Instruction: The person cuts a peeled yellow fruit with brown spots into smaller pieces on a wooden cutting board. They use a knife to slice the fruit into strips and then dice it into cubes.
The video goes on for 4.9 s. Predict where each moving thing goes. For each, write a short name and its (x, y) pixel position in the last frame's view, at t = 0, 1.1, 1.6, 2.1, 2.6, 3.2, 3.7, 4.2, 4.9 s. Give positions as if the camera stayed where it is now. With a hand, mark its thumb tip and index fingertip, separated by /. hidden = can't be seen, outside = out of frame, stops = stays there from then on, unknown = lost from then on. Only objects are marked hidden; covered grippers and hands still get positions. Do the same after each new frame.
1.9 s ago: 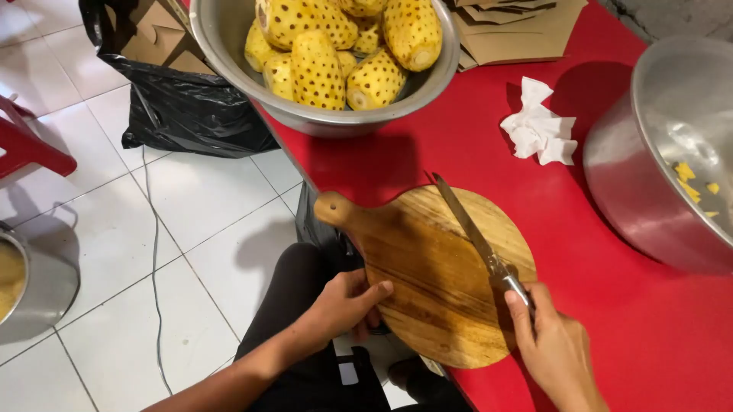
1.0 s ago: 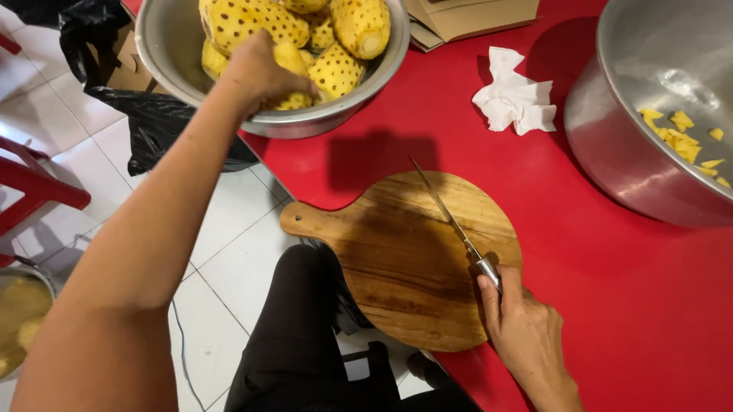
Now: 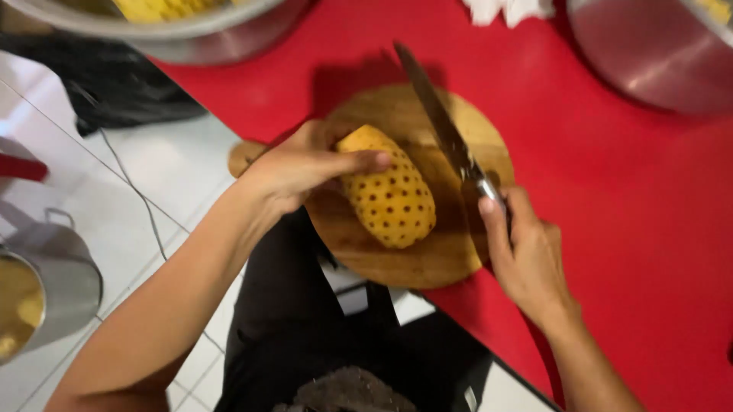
large steel kitchen knife: (449, 137) (451, 202) (460, 216) (492, 267) (471, 278) (429, 196) (460, 229) (460, 258) (435, 197)
peeled spotted pineapple, cut down to a wedge: (386, 189) (415, 186) stops
left hand: (401, 156)/(387, 143) (406, 233)/(365, 163) (404, 220)/(361, 162) (391, 209)/(367, 169) (392, 200)/(370, 171) (429, 225)/(384, 179) (422, 227)/(381, 190) (426, 207)/(393, 178) (432, 239)/(385, 181)
right hand: (489, 204)/(490, 204) (501, 288)/(508, 278) (505, 307)/(532, 296) (602, 337)/(609, 377) (531, 346)/(556, 368) (449, 263)/(456, 263) (496, 313)/(524, 309) (491, 342)/(520, 328) (460, 270)/(443, 237)

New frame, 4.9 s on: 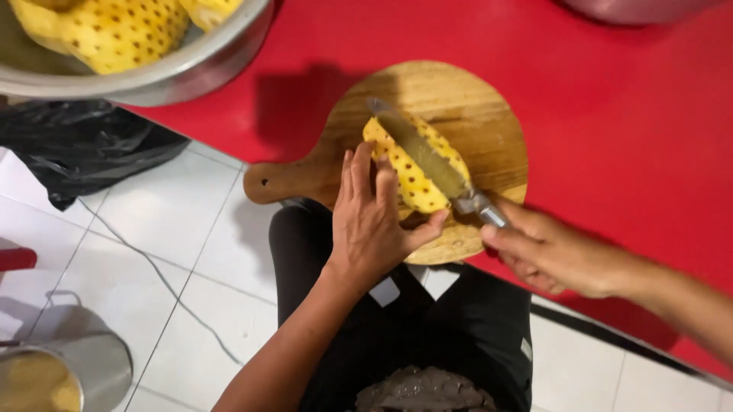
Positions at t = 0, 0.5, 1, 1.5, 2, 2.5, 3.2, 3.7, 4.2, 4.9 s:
large steel kitchen knife: (439, 169) (462, 162) (517, 98) (509, 114) (504, 115) (502, 118) (481, 148) (479, 151) (490, 171) (510, 191)
peeled spotted pineapple, cut down to a wedge: (418, 162) (418, 162) (418, 162) (418, 162) (448, 145) (443, 167) (449, 162) (441, 164) (444, 163) (451, 159)
spotted pineapple half: hidden (375, 169) (360, 171) outside hidden hidden hidden hidden hidden hidden
left hand: (449, 210)/(390, 167) (416, 223)/(383, 167) (368, 208)/(348, 157) (137, 8)/outside (486, 142)/(420, 108) (439, 192)/(455, 133) (468, 192)/(437, 170) (454, 189)/(406, 147) (442, 154)/(399, 144) (430, 150)/(390, 142)
right hand: (484, 232)/(456, 206) (501, 235)/(497, 241) (528, 180)/(538, 193) (526, 195)/(533, 209) (521, 198)/(528, 211) (521, 198)/(532, 211) (515, 209)/(511, 209) (524, 208)/(541, 218) (547, 234)/(565, 240) (561, 261)/(586, 243)

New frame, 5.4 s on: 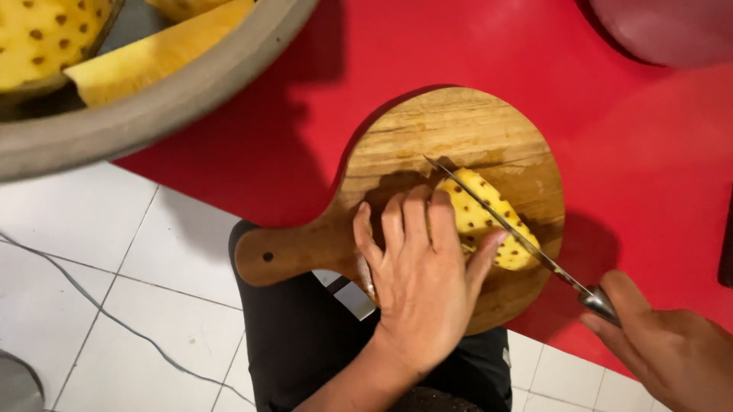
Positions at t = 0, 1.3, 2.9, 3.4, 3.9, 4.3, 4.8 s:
large steel kitchen knife: (527, 244) (502, 227) (524, 255) (525, 251) (506, 225) (494, 211) (512, 255)
left hand: (504, 230)/(442, 200) (524, 240)/(467, 199) (483, 232)/(444, 217) (486, 229)/(438, 210) (512, 233)/(446, 188) (536, 235)/(461, 185) (522, 219)/(475, 183)
right hand: (585, 322)/(620, 297) (552, 299)/(570, 284) (574, 342)/(610, 312) (577, 334)/(608, 315) (542, 287)/(548, 281) (543, 282)/(524, 257) (567, 323)/(574, 316)

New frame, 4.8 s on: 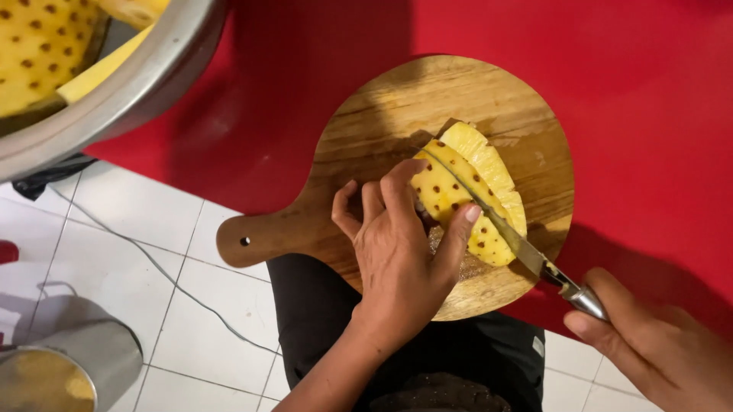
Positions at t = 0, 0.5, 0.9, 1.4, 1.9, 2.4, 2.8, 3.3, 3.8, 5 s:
large steel kitchen knife: (515, 240) (473, 217) (477, 220) (475, 229) (468, 207) (485, 233) (461, 205) (475, 176) (481, 212) (505, 214)
left hand: (474, 207)/(425, 169) (473, 219)/(415, 171) (455, 217)/(401, 200) (445, 218)/(398, 202) (450, 218)/(409, 210) (447, 217)/(405, 202) (449, 219)/(407, 210) (440, 219)/(401, 207) (442, 216)/(404, 210) (462, 211)/(394, 200)
right hand: (572, 315)/(586, 308) (522, 300)/(528, 271) (531, 299)/(506, 257) (524, 320)/(555, 306) (515, 296)/(528, 278) (533, 319)/(562, 312) (491, 277)/(518, 281) (534, 249)/(511, 208) (531, 293)/(554, 295) (549, 292)/(531, 277)

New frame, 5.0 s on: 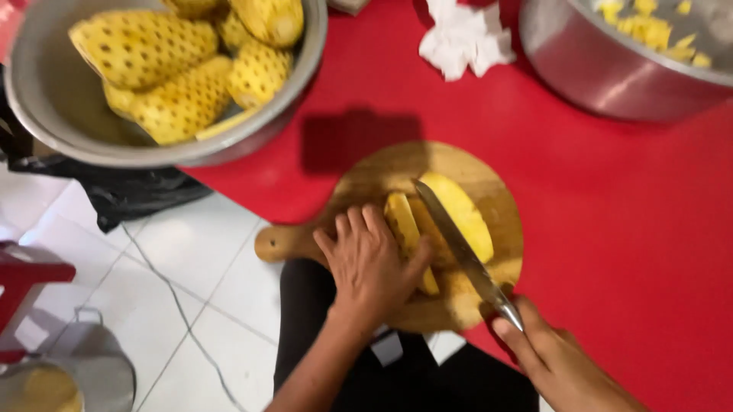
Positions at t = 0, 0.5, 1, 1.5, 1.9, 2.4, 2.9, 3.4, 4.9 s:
large steel kitchen knife: (467, 257) (444, 241) (441, 246) (470, 235) (477, 249) (478, 256) (448, 221) (464, 222) (439, 238)
bunch of pineapple slices: (409, 240) (407, 238) (408, 245) (429, 231) stops
left hand: (428, 241)/(381, 228) (400, 235)/(378, 235) (399, 245)/(379, 238) (439, 232)/(407, 206) (441, 228)/(409, 200) (443, 230)/(419, 216) (441, 232)/(423, 219) (431, 225)/(405, 199) (427, 234)/(404, 223)
right hand: (498, 321)/(491, 316) (474, 301)/(463, 297) (472, 310)/(454, 288) (504, 303)/(486, 292) (518, 319)/(507, 335) (523, 321)/(516, 338) (481, 273)/(475, 283) (497, 285)/(472, 271) (482, 298)/(496, 291)

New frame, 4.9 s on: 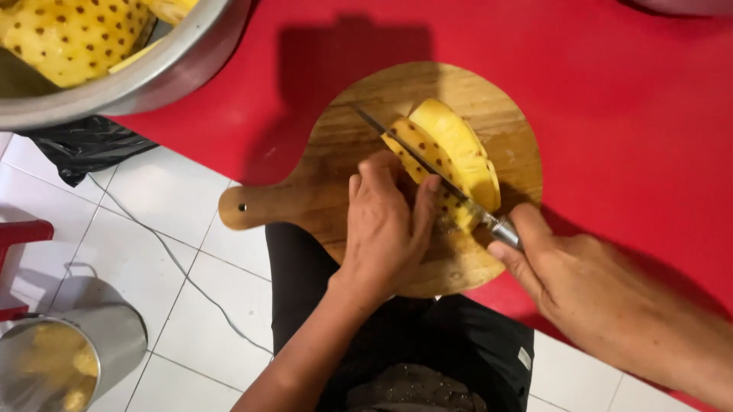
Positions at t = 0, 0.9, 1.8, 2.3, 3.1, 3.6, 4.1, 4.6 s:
large steel kitchen knife: (443, 183) (471, 203) (449, 194) (498, 152) (601, 117) (616, 114) (618, 108) (592, 116)
peeled spotted pineapple, cut down to a wedge: (460, 149) (460, 149) (460, 149) (460, 149) (460, 149) (460, 149) (460, 149) (445, 168)
bunch of pineapple slices: (429, 172) (429, 172) (429, 172) (429, 172) (465, 194) outside outside (102, 30)
left hand: (431, 183)/(401, 169) (425, 191)/(406, 169) (419, 193)/(404, 184) (414, 203)/(400, 173) (460, 172)/(457, 181) outside (288, 54)/outside (427, 178)/(443, 146)
right hand: (494, 254)/(510, 243) (522, 276)/(509, 268) (489, 263)/(510, 264) (526, 244)/(528, 254) (585, 222)/(587, 230) (594, 213)/(588, 230) (588, 215)/(588, 231) (579, 227)/(583, 236)

